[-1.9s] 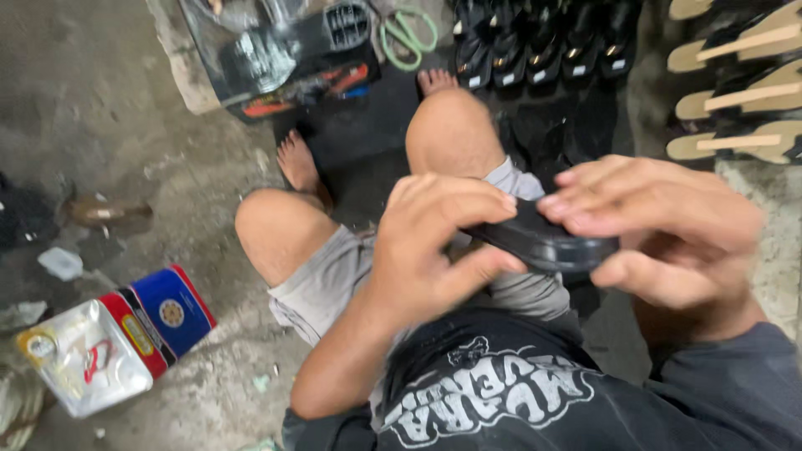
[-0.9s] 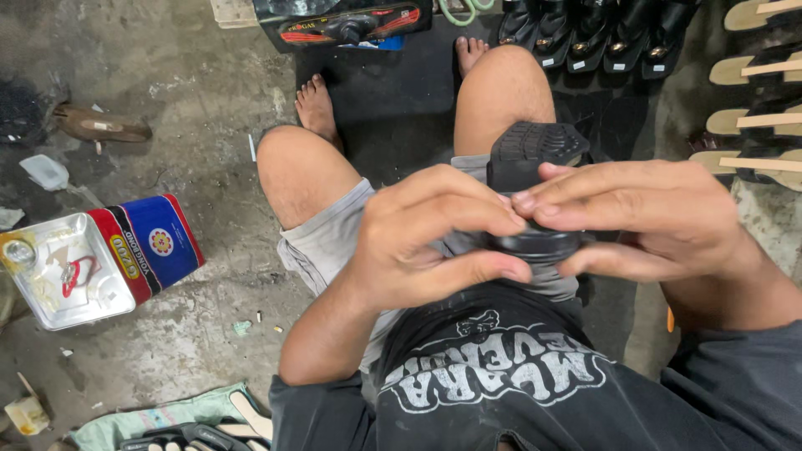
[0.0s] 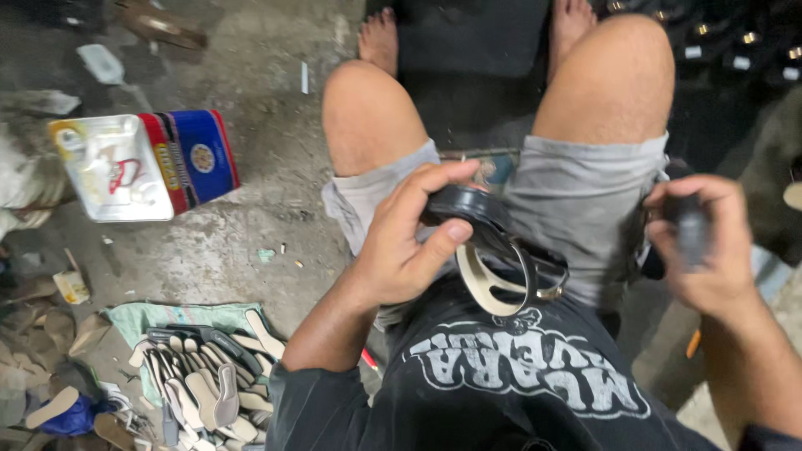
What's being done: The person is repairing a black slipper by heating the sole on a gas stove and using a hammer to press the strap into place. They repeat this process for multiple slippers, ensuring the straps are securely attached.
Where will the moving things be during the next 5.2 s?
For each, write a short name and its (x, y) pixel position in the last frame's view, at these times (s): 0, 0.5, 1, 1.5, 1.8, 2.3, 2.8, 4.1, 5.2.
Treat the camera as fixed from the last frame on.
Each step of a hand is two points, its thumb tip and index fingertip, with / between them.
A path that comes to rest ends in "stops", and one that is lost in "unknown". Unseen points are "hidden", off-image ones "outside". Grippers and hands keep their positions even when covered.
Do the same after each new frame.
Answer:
black strapped sandal with gold buckle: (491, 241) (501, 262) (493, 247) (486, 247) (486, 243) (481, 244) (565, 148) (517, 157) (526, 194)
black-handled hammer: (687, 228) (629, 307) (622, 288) (613, 285) (599, 292) (593, 289) hidden (601, 250) (628, 260)
left hand: (466, 226)/(464, 166) (510, 288)/(496, 227) (507, 272)/(493, 216) (510, 274)/(487, 214) (507, 258)/(488, 217) (508, 266)/(476, 213) (449, 210)/(447, 182) (522, 249)/(450, 134) (535, 265)/(512, 140)
right hand: (643, 230)/(663, 196) (542, 286)/(562, 264) (538, 266)/(544, 248) (535, 263)/(541, 251) (535, 263)/(547, 254) (521, 262)/(533, 248) (645, 161)/(651, 135) (541, 252)/(557, 199) (573, 272)/(565, 256)

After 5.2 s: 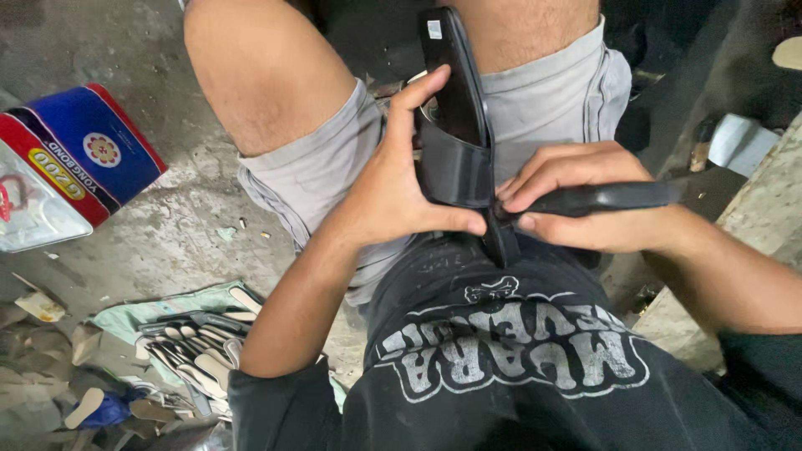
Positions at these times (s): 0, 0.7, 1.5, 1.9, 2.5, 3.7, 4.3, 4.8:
black strapped sandal with gold buckle: (461, 138) (464, 136) (457, 140) (453, 156) (454, 170) (458, 200) (456, 205) (446, 201)
black-handled hammer: (583, 200) (597, 172) (611, 191) (611, 212) (638, 199) (701, 254) (591, 223) (581, 219)
left hand: (482, 219)/(435, 70) (478, 200)/(389, 24) (489, 203)/(449, 66) (488, 218)/(469, 87) (490, 209)/(479, 115) (496, 272)/(494, 111) (477, 244)/(483, 171) (482, 248)/(498, 200)
right hand: (524, 222)/(513, 205) (533, 196)/(527, 178) (534, 200)/(532, 181) (530, 209)/(531, 197) (533, 201)/(533, 191) (574, 257)/(574, 243) (519, 238)/(517, 230) (522, 242)/(518, 232)

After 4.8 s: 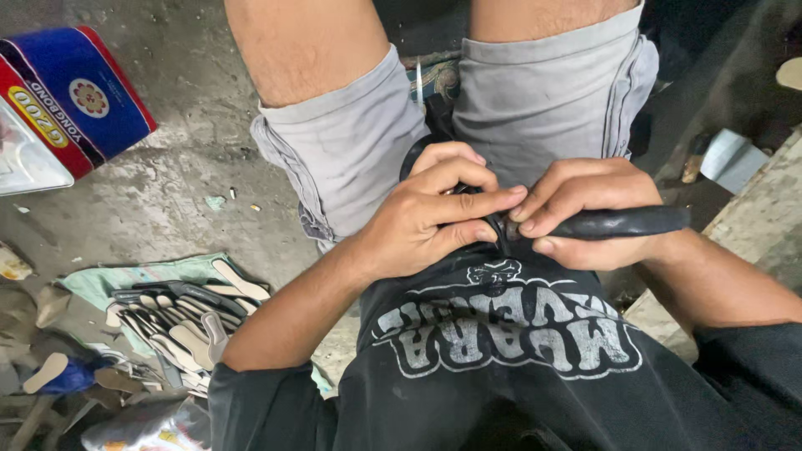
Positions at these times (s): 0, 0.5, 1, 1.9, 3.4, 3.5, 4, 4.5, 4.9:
black strapped sandal with gold buckle: (466, 194) (448, 157) (464, 155) (476, 156) (481, 167) (480, 167) (484, 165) (457, 180) (451, 185)
black-handled hammer: (599, 223) (605, 240) (596, 237) (597, 234) (606, 243) (613, 246) (605, 201) (568, 218) (560, 199)
left hand: (497, 245)/(520, 196) (510, 268)/(537, 213) (539, 241)/(530, 168) (500, 248)/(474, 95) (505, 252)/(500, 145) (505, 252)/(501, 146) (501, 263)/(504, 140) (457, 228)/(423, 88) (449, 223)/(421, 107)
right hand: (536, 243)/(535, 231) (547, 264)/(544, 251) (540, 242)/(551, 194) (534, 248)/(532, 233) (539, 263)/(537, 248) (544, 265)/(538, 249) (545, 222)/(540, 206) (518, 245)/(512, 232) (501, 233)/(494, 221)

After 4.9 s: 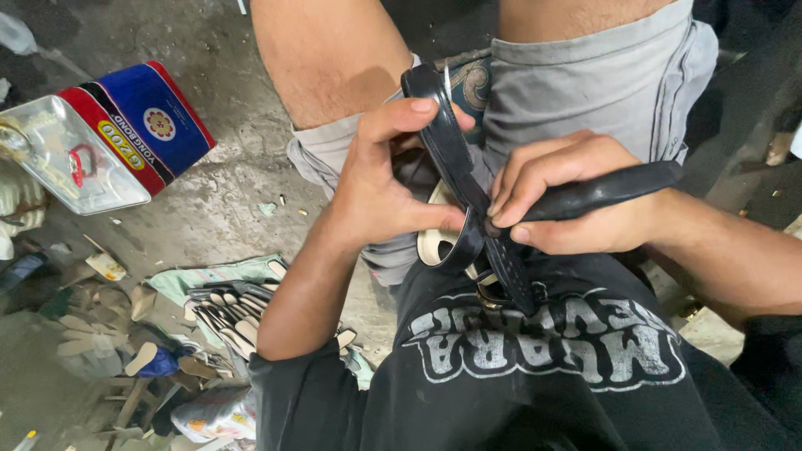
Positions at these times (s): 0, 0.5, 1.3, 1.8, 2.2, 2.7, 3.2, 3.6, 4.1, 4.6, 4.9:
black strapped sandal with gold buckle: (464, 190) (468, 195) (483, 208) (468, 62) (432, 105) (473, 159) (456, 196) (444, 178) (463, 135) (446, 128) (442, 126)
black-handled hammer: (586, 195) (582, 193) (614, 201) (634, 203) (648, 205) stops
left hand: (466, 227)/(425, 116) (459, 215)/(424, 115) (473, 201)/(443, 90) (541, 192)/(678, 178) (386, 128)/(393, 69) (470, 138)/(462, 119) (418, 140)/(436, 91) (384, 91)/(421, 55) (458, 123)/(458, 107) (459, 162)/(457, 148) (440, 140)/(442, 129)
right hand: (518, 236)/(510, 225) (516, 224)/(506, 210) (562, 207)/(525, 183) (620, 193)/(591, 124) (509, 236)/(479, 186) (512, 188)/(505, 189) (499, 211)/(479, 198) (492, 217)/(471, 200) (478, 195)/(476, 180) (482, 196)/(476, 179) (494, 179)/(481, 168)

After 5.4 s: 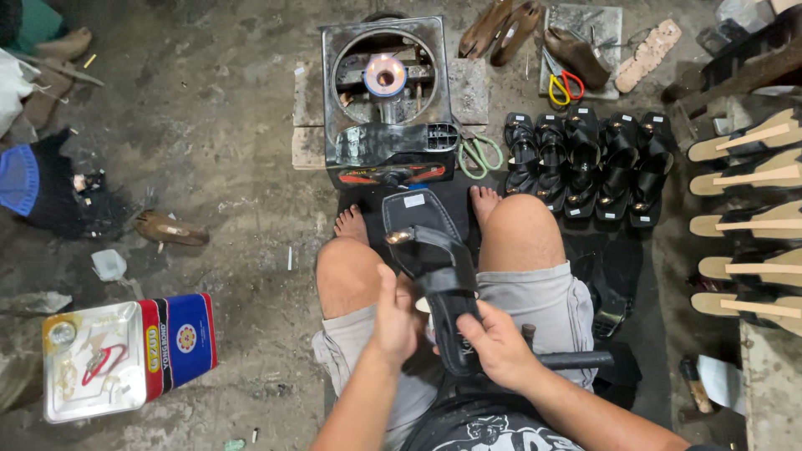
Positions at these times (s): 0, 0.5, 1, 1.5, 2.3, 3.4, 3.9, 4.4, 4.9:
black strapped sandal with gold buckle: (436, 276) (360, 209) (303, 247) (332, 275) (286, 255) hidden hidden hidden hidden
left hand: (382, 262)/(438, 255) (298, 199)/(379, 185) (254, 250)/(289, 235) (344, 270)/(331, 276) (337, 287)/(324, 285) (499, 188)/(491, 160) (497, 201)/(486, 173) (498, 202)/(487, 172) (504, 187)/(491, 156)
right hand: (462, 320)/(444, 317) (493, 330)/(481, 314) (579, 283)/(577, 291) (779, 331)/(747, 327) (447, 316)/(443, 281) unknown

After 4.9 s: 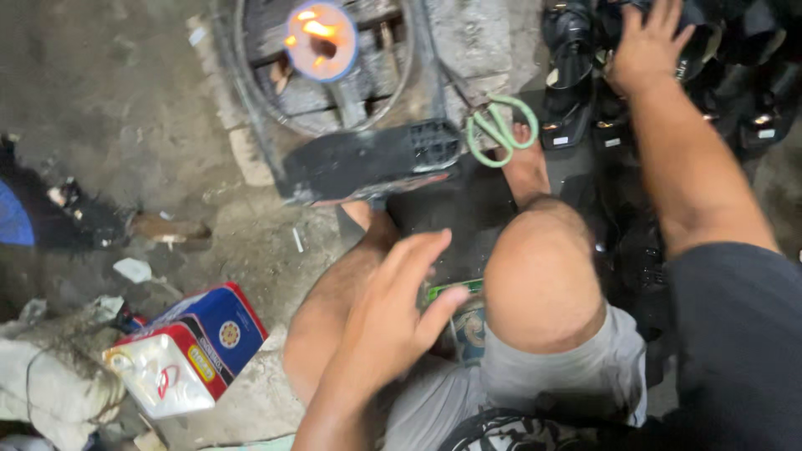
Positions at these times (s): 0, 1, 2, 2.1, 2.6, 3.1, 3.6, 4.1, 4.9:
green-handled scissors: (489, 119) (503, 135) outside outside outside outside outside outside outside
loose black rubber sole: (371, 157) (306, 343) outside outside outside outside (426, 442) outside outside
left hand: (460, 292)/(440, 232) (280, 397)/(224, 329) outside outside outside outside outside/(369, 403) outside/(396, 416) outside
right hand: (610, 53)/(629, 2) (511, 136)/(517, 120) outside outside outside outside outside/(511, 441) outside/(521, 449) outside

